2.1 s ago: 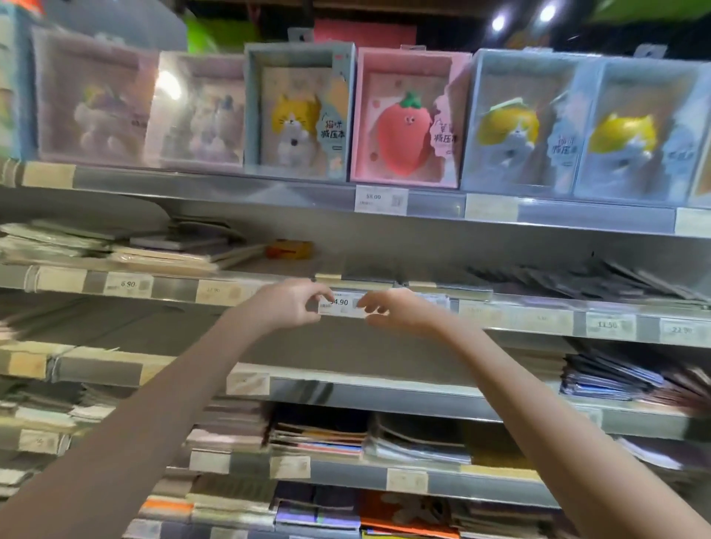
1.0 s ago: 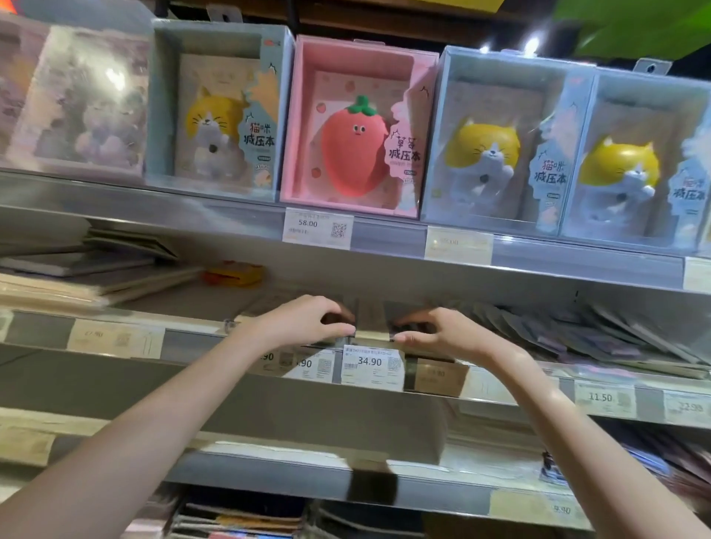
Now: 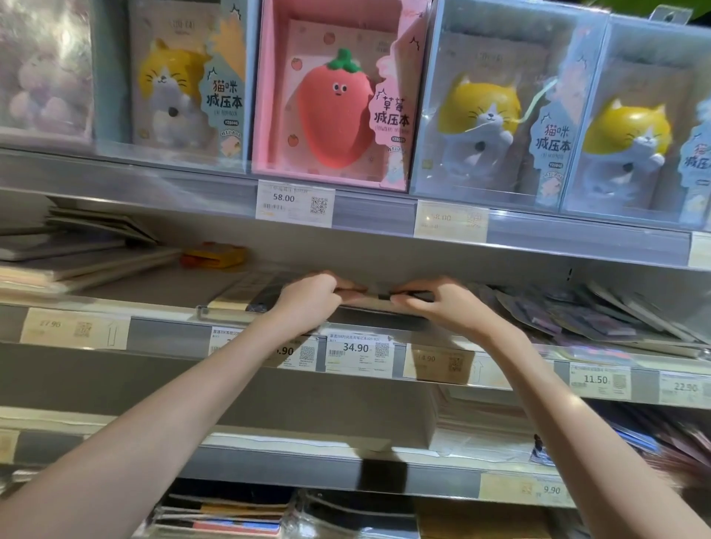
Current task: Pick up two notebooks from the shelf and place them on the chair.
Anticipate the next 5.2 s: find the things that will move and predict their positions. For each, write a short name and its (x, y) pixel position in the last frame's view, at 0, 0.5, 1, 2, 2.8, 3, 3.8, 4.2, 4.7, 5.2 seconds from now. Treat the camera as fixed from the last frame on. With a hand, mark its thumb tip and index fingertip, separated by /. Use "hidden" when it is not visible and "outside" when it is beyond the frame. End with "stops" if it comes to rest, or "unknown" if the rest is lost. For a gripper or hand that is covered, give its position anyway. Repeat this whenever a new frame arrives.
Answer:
black checked notebook with tan clasp: (250, 298) (271, 306) (282, 301) (270, 312) (257, 269) (228, 252) hidden outside outside outside
black checked notebook with tan clasp: (387, 301) (392, 292) (380, 292) (400, 314) (414, 272) (433, 251) outside outside outside outside
left hand: (338, 289)/(334, 304) (296, 288)/(280, 278) (263, 301)/(252, 305) (278, 310)/(301, 293) (265, 264)/(290, 224) (254, 203)/(286, 157) outside/(41, 394) outside outside outside
right hand: (391, 300)/(386, 289) (396, 297)/(391, 270) (389, 298)/(386, 271) (413, 333)/(403, 299) (416, 266)/(442, 262) (444, 241)/(476, 236) (210, 534)/outside outside outside outside

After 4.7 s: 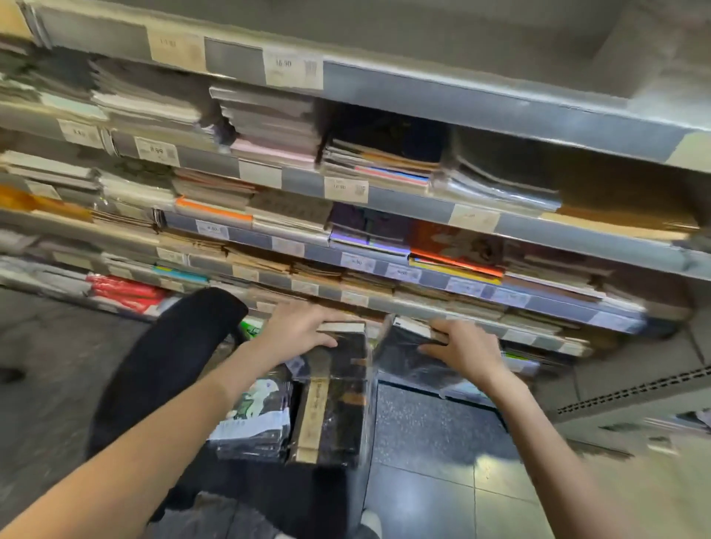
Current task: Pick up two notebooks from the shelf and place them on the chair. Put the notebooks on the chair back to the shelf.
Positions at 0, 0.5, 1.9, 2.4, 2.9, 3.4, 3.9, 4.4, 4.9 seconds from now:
black checked notebook with tan clasp: (331, 353) (345, 361) hidden hidden hidden hidden hidden hidden hidden
black checked notebook with tan clasp: (413, 355) (429, 383) (337, 392) (338, 392) (327, 410) stops
left hand: (340, 337)/(349, 310) (345, 358)/(353, 338) (314, 436)/(310, 411) (323, 429)/(311, 395) (314, 434)/(299, 398) (321, 412)/(299, 374) (320, 403)/(307, 364) (321, 404)/(298, 395) (314, 431)/(300, 417)
right hand: (416, 343)/(433, 345) (435, 373)/(447, 372) (333, 430)/(340, 415) (342, 416)/(367, 378) (341, 422)/(364, 393) (338, 386)/(363, 366) (346, 367)/(357, 354) (345, 372)/(356, 355) (341, 373)/(359, 360)

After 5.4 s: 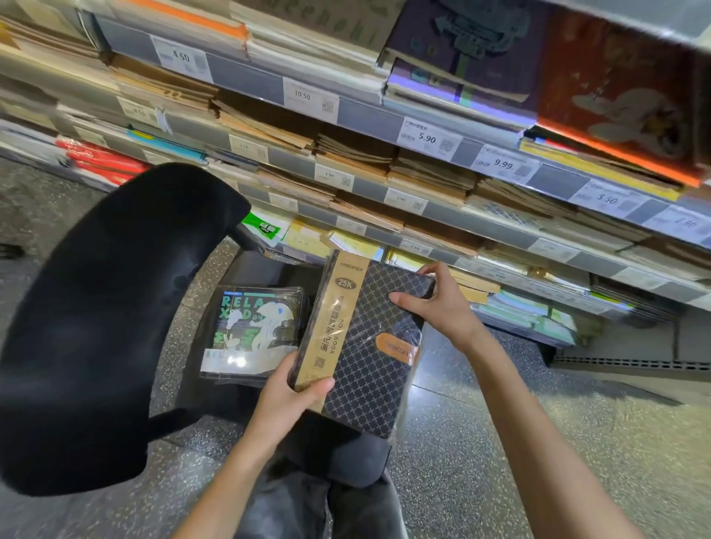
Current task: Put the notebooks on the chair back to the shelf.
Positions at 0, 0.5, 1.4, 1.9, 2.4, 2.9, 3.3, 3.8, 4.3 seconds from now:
black checked notebook with tan clasp: (364, 342) (429, 248) hidden hidden hidden hidden hidden hidden hidden
left hand: (335, 383)/(322, 354) (374, 305)/(350, 256) unknown
right hand: (391, 296)/(415, 274) (493, 158)/(540, 124) unknown

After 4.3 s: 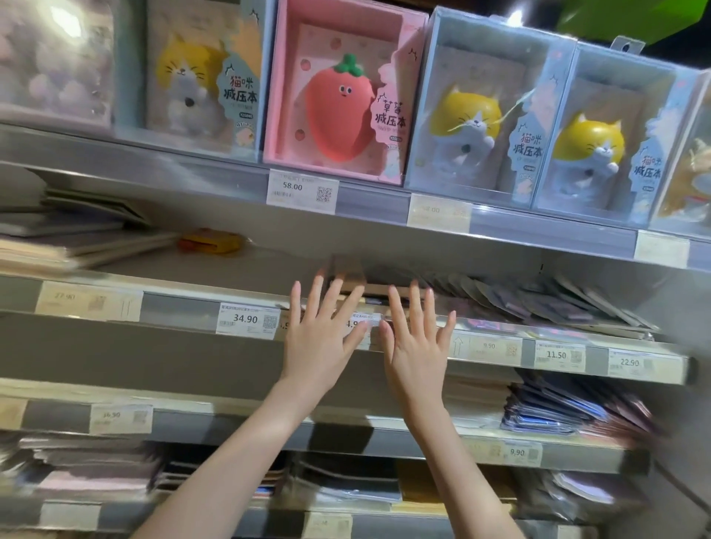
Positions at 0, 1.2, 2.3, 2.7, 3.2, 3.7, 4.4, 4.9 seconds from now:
left hand: (364, 319)/(354, 290) outside outside outside outside outside outside outside/(183, 530)
right hand: (385, 317)/(396, 288) outside outside outside outside outside outside outside/(306, 490)

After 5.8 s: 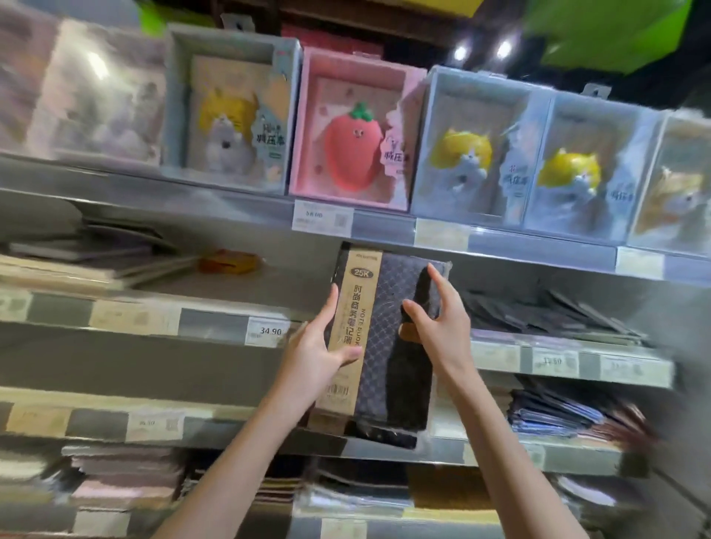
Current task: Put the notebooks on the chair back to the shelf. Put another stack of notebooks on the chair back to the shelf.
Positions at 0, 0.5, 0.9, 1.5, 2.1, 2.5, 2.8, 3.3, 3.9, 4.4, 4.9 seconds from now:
stack of black checked notebooks: (380, 340) (384, 320) (393, 317) (393, 310) (406, 290) (394, 283) (389, 280) (390, 281) (390, 281) (390, 281) hidden
left hand: (365, 344)/(337, 277) (360, 323)/(355, 302) (360, 344)/(371, 326) (367, 320)/(370, 318) (380, 287)/(392, 284) (374, 268)/(361, 277) (369, 269)/(367, 260) (350, 287)/(353, 269) (316, 351)/(328, 322) (286, 439)/(300, 408) outside
right hand: (404, 299)/(426, 262) (405, 277)/(424, 254) (409, 278)/(411, 265) (429, 303)/(420, 290) (441, 309)/(438, 287) (417, 288)/(419, 276) (407, 291)/(413, 270) (406, 318)/(418, 289) (368, 378)/(379, 350) (335, 448)/(346, 417) outside

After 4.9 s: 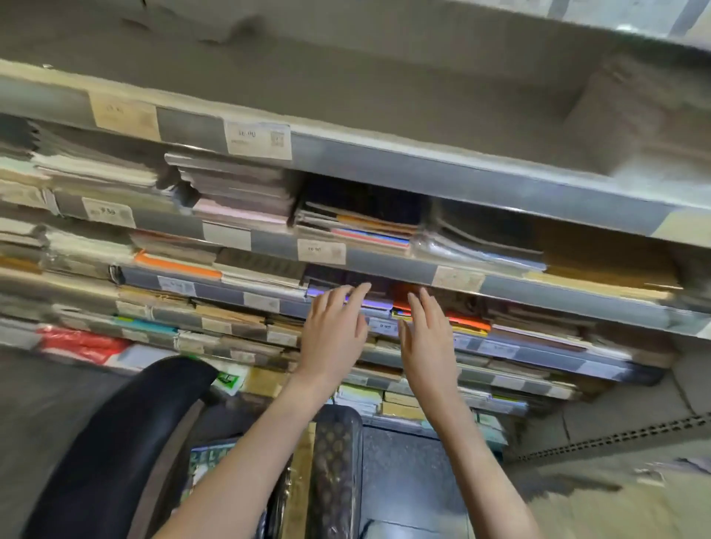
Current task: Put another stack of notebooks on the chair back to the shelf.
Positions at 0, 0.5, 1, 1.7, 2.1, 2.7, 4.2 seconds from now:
stack of brown monogram notebooks: (322, 480) (322, 480) (322, 480) (320, 478) (323, 480) (327, 481) (440, 259)
left hand: (362, 310)/(365, 276) (310, 436)/(311, 407) (301, 489)/(293, 462) (315, 498)/(293, 452) (316, 500)/(276, 458) (321, 500)/(283, 467) (412, 293)/(343, 193)
right hand: (402, 321)/(411, 296) (355, 423)/(362, 401) (337, 441)/(351, 413) (333, 442)/(344, 417) (338, 442)/(345, 424) (346, 442)/(353, 428) (498, 185)/(528, 143)

